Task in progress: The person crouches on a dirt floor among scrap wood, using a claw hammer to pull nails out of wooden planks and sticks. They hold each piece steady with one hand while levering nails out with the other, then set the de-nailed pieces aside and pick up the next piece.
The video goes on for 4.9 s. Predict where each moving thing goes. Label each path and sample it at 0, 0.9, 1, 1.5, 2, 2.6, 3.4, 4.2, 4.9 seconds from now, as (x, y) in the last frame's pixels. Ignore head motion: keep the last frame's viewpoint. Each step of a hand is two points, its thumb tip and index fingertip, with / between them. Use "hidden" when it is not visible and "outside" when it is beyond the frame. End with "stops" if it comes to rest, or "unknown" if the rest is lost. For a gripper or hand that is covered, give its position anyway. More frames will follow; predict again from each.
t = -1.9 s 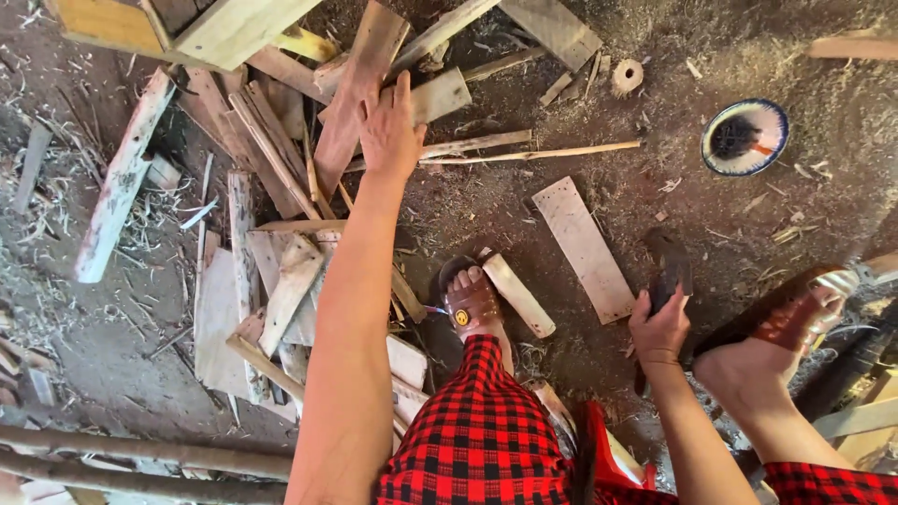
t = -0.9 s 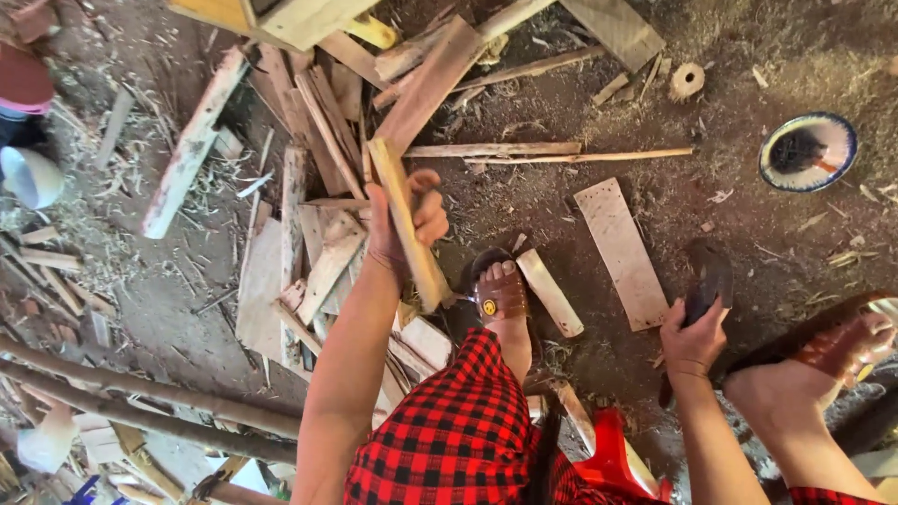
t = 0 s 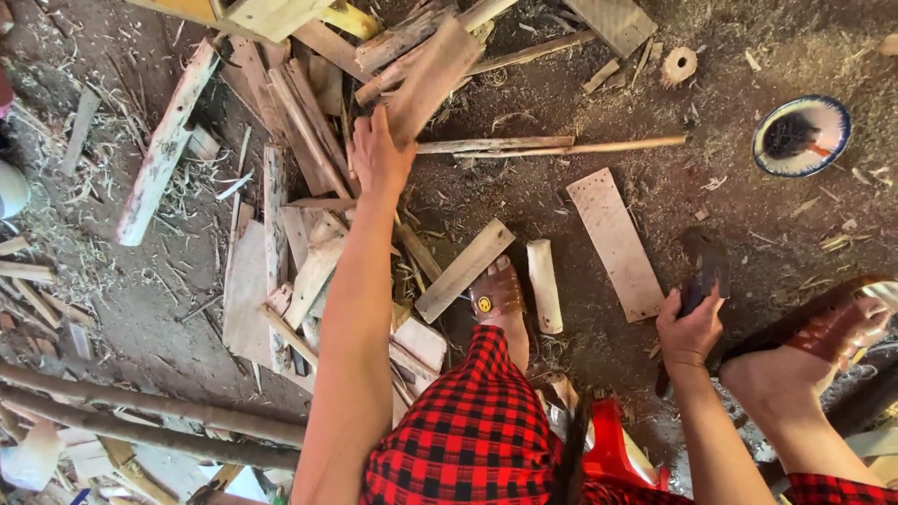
wide reddish plank: (428, 84) (459, 223) stops
wooden box frame with round legs: (312, 267) (312, 267) (331, 261) (266, 262) stops
bunch of thin wooden sticks: (312, 126) (312, 126) (312, 126) (312, 126) (402, 156) (421, 180) stops
bunch of rough split sticks: (414, 42) (414, 42) (414, 42) (414, 42) (414, 42) (414, 42) (414, 42) (456, 44) (434, 246)
left hand: (410, 145)/(381, 108) (448, 241)/(442, 212) (416, 223)/(407, 202) (365, 183)/(328, 174) (431, 227)/(423, 195) (315, 201)/(294, 179) (386, 171)/(392, 144) (421, 110)/(396, 57) (400, 158)/(356, 137)

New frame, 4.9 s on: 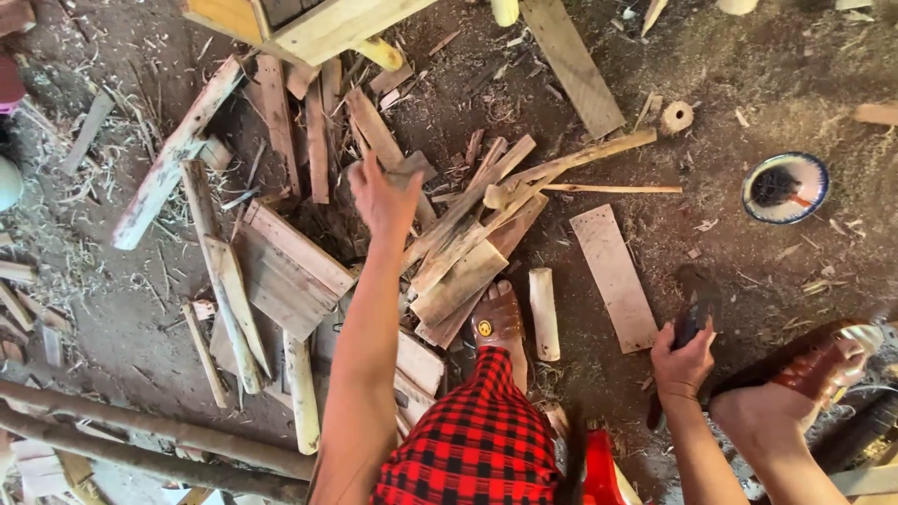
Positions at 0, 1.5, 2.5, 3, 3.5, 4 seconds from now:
claw hammer: (686, 330) (667, 335) (668, 336) (668, 336) (666, 336) (728, 333)
long pale wooden slat: (382, 143) (348, 169) (436, 195) stops
narrow pale wooden strip: hidden (444, 208) (481, 221) stops
short wooden slat with nails: hidden hidden (378, 179) (414, 194) (454, 210) (498, 228)
left hand: (419, 181)/(379, 158) (381, 226)/(382, 211) (392, 229)/(386, 219) (381, 166)/(333, 151) (414, 220)/(378, 193) (494, 244)/(500, 227)
right hand: (668, 324)/(701, 311) (653, 323)/(675, 318) (655, 324)/(676, 319) (652, 323)/(675, 319) (652, 324)/(671, 320) (695, 330)/(717, 303)

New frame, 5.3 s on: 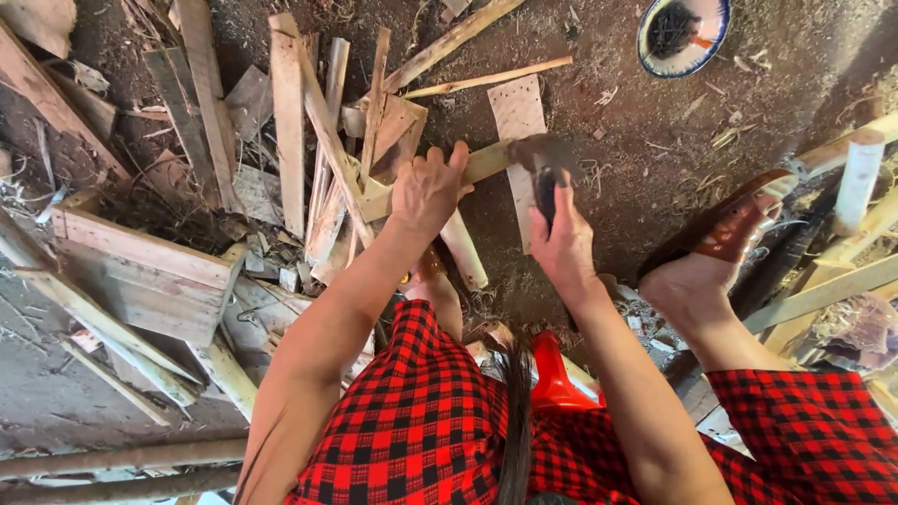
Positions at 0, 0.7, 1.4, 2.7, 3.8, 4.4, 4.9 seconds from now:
claw hammer: (547, 199) (570, 210) (581, 201) (571, 205) (598, 232) (564, 226) (553, 244)
short wooden slat with nails: (452, 174) (447, 180) (445, 178) (453, 175) (469, 197) (487, 202) (479, 168)
left hand: (467, 187)/(455, 141) (468, 191)/(452, 149) (461, 187)/(448, 154) (457, 170)/(453, 167) (493, 200)/(474, 182) (513, 194)/(494, 167) (490, 174)/(501, 126)
right hand: (533, 206)/(558, 174) (547, 207)/(575, 167) (560, 192)/(595, 149) (557, 196)/(594, 152) (599, 200)/(598, 175) (543, 194)/(575, 156) (570, 260)/(539, 224)

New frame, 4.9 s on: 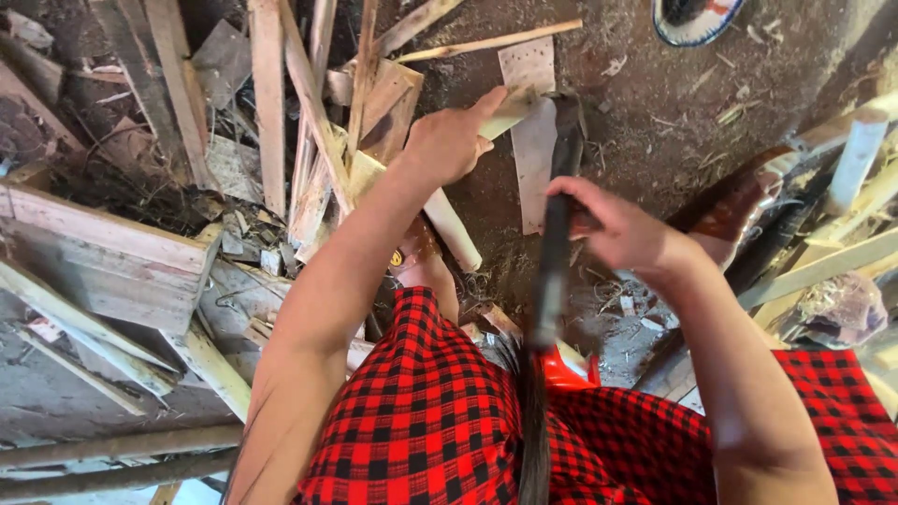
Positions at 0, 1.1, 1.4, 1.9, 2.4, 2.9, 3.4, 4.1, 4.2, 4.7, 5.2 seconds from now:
claw hammer: (558, 217) (646, 84) (647, 71) (639, 70) (654, 126) (613, 236) (629, 223) (607, 308) (632, 297) (635, 293) (598, 289)
short wooden slat with nails: (474, 136) (479, 157) stops
left hand: (486, 144)/(498, 90) (476, 145)/(504, 135) (499, 153)/(496, 108) (499, 154)/(497, 108) (498, 149)/(495, 106) (503, 152)/(509, 120) (522, 132)/(521, 85) (514, 121)/(527, 83) (514, 137)/(538, 109) (526, 166)/(533, 164) (532, 176)/(532, 173)
right hand: (577, 235)/(543, 196) (601, 78)/(614, 87) (603, 63)/(617, 74) (587, 76)/(598, 78) (606, 109)/(623, 121) (582, 204)/(596, 222) (581, 199)/(598, 212) (553, 279)/(572, 295) (579, 269)/(597, 286) (590, 282)/(617, 287) (557, 285)/(580, 291)

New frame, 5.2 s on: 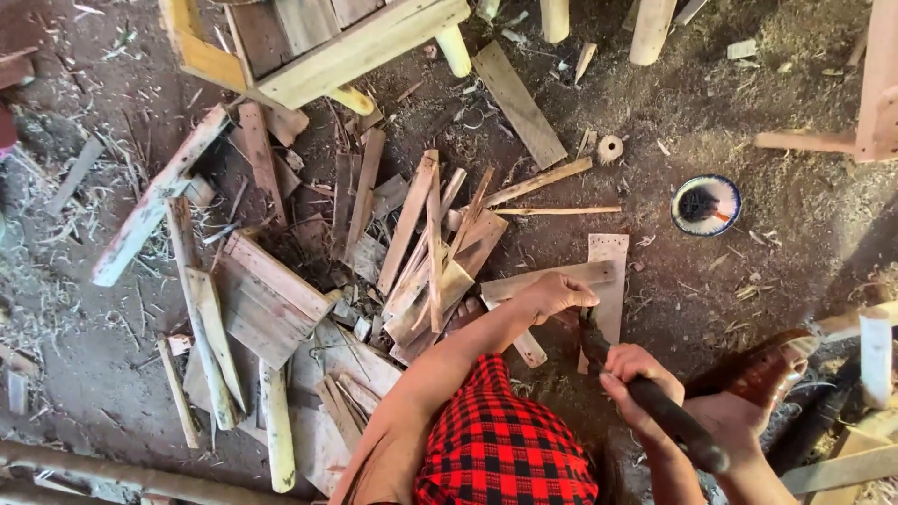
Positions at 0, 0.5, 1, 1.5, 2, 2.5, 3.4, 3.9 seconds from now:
claw hammer: (638, 389) (670, 381) (704, 369) (670, 369) (656, 362) (657, 378) (593, 419) (593, 422)
left hand: (593, 303)/(594, 302) (591, 289)/(604, 297) (589, 310)/(597, 342) (581, 318)/(588, 349) (568, 314)/(582, 329) (577, 259)/(589, 241) (565, 256)/(600, 259) (579, 280)/(610, 285)
right hand: (604, 380)/(623, 386) (629, 368)/(658, 384) (672, 357)/(689, 354) (699, 337)/(688, 333) (701, 338)/(689, 323) (626, 358)/(637, 349) (609, 381)/(595, 371) (602, 316)/(598, 321)

